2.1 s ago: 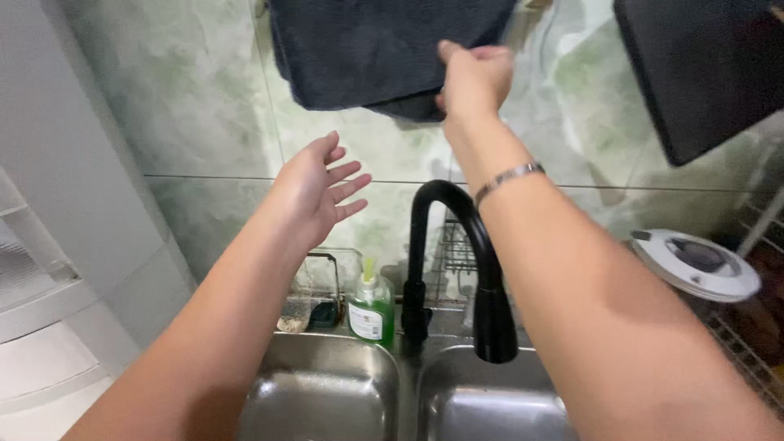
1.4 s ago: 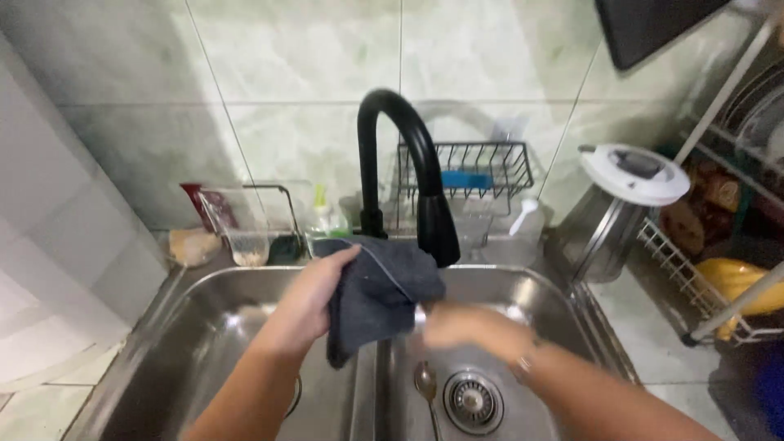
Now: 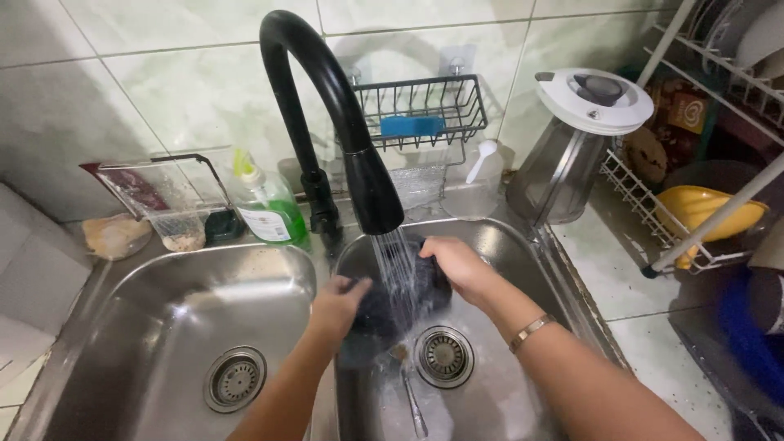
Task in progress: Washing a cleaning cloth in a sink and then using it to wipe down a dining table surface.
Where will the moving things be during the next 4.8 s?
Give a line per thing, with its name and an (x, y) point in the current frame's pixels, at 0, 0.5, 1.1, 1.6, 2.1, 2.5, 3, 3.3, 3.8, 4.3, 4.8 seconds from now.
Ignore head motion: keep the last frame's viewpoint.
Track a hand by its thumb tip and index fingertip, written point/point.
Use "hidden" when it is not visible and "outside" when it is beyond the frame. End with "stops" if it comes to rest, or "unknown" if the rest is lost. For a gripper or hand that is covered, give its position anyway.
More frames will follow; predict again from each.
dark gray cleaning cloth: (394, 300) (400, 299) (396, 317) (395, 307) (391, 318) (388, 330) (395, 321) (381, 308) (381, 305) (389, 318) (415, 299)
left hand: (370, 278)/(359, 284) (398, 266)/(399, 260) (397, 271)/(378, 273) (389, 258)/(377, 267) (409, 276)/(380, 269) (381, 257)/(394, 275) (375, 249)/(387, 269) (394, 234)/(390, 254) (407, 264)/(399, 272) (386, 275)/(390, 276) (427, 308)/(415, 282)
right hand: (420, 253)/(416, 256) (416, 280)/(421, 261) (389, 243)/(385, 252) (402, 242)/(409, 244) (398, 261)/(417, 247) (391, 234)/(378, 255) (393, 231)/(390, 238) (387, 264)/(384, 260) (390, 231)/(378, 250) (384, 240)/(385, 244) (405, 242)/(411, 251)

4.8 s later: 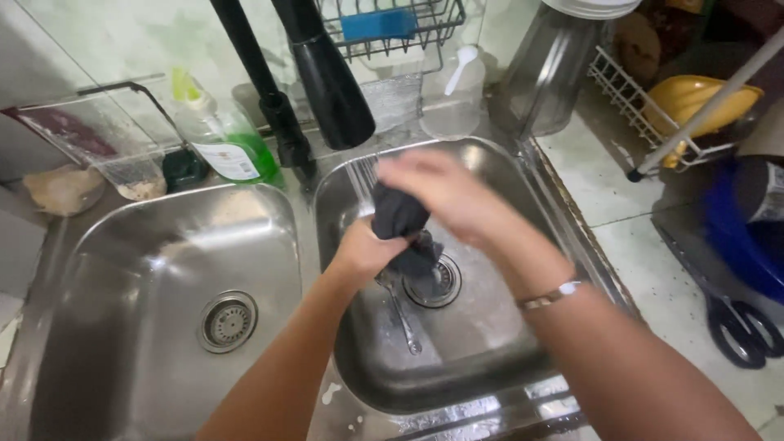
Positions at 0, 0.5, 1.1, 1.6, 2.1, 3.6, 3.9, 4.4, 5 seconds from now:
dark gray cleaning cloth: (403, 229) (382, 206) (361, 207) (386, 216) (386, 213) (401, 209) (381, 201) (374, 217) (386, 229)
left hand: (416, 238)/(402, 214) (377, 209)/(372, 169) (366, 236)/(348, 199) (393, 238)/(386, 222) (384, 247)/(369, 218) (380, 230)/(379, 189) (401, 224)/(388, 205) (404, 250)/(391, 245) (299, 166)/(291, 150)
right hand: (386, 166)/(394, 176) (382, 241)/(385, 210) (383, 219)/(383, 209) (371, 199)/(395, 215) (376, 181)/(384, 205) (387, 177)/(391, 200) (372, 185)/(384, 199) (367, 188)/(377, 208) (382, 191)/(399, 199)

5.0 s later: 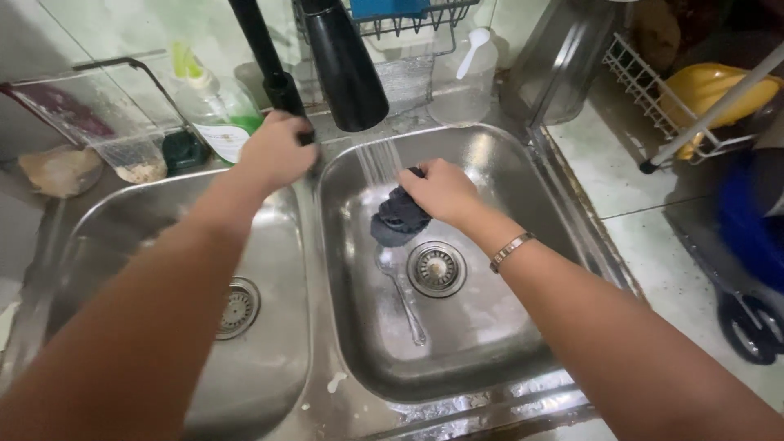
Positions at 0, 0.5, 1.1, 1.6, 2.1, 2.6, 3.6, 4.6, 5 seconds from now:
dark gray cleaning cloth: (401, 214) (407, 220) (417, 235) (435, 207) (458, 230) (412, 192) (429, 239) (381, 274) outside
left hand: (311, 149)/(303, 132) (319, 136)/(312, 132) (413, 236)/(391, 220) (466, 230)/(439, 193) (464, 238)/(456, 167) (461, 239)/(442, 207) (461, 259)/(455, 248) (358, 273)/(352, 250) outside
right hand: (399, 175)/(414, 185) (403, 182)/(420, 197) (416, 204)/(425, 210) (420, 135)/(426, 157) (501, 281)/(485, 241) (403, 187)/(413, 152) (411, 189)/(440, 202) (406, 239)/(392, 240) outside

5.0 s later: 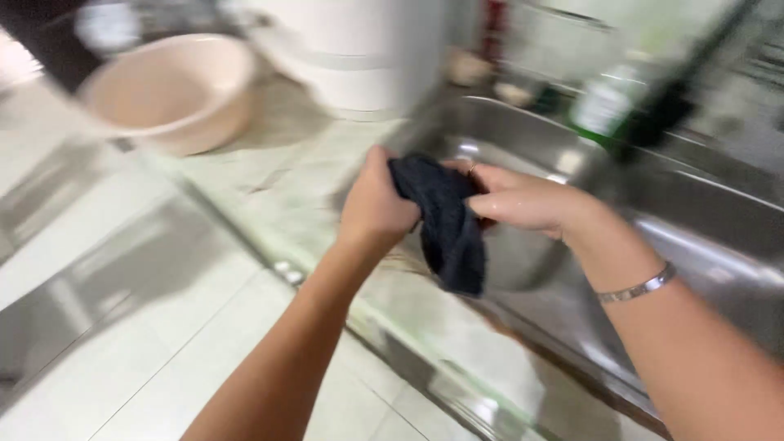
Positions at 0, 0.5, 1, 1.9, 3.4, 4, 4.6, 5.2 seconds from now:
dark gray cleaning cloth: (443, 218) outside outside outside outside hidden hidden hidden
left hand: (408, 216)/(396, 173) outside outside outside unknown
right hand: (465, 222)/(429, 175) outside outside outside outside unknown

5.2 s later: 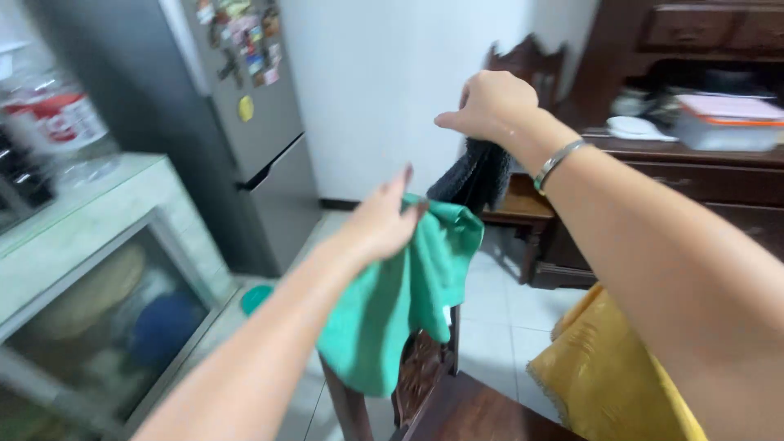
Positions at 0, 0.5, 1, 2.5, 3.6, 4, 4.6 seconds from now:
dark gray cleaning cloth: (478, 175) (612, 231) hidden hidden hidden hidden hidden
green cloth: (404, 288) (425, 284) (425, 284) hidden hidden hidden hidden
left hand: (420, 201)/(405, 168) (557, 218)/(519, 154) unknown
right hand: (442, 122)/(466, 114) (644, 106)/(664, 120) unknown

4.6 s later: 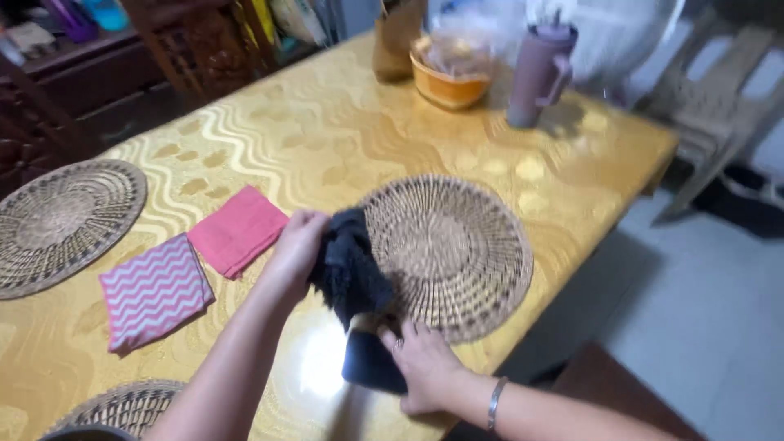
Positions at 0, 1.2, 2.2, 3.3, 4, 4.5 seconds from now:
dark gray cleaning cloth: (350, 267) (468, 205) (511, 157) (425, 257) (452, 226) (453, 267)
black smartphone: (376, 364) (572, 208) (572, 169) stops
round woven placemat: (435, 255) (435, 255) (409, 295) (235, 214) (150, 221) (109, 232)
left hand: (326, 226)/(327, 229) (475, 165)/(472, 172) (361, 258)/(315, 256) (128, 185)/(111, 177) (52, 218)/(47, 218) outside/(17, 232)
right hand: (404, 408)/(382, 337) (563, 232)/(577, 195) (495, 172)/(507, 165) (386, 274)/(381, 259) (438, 236)/(426, 210) (435, 293)/(428, 257)

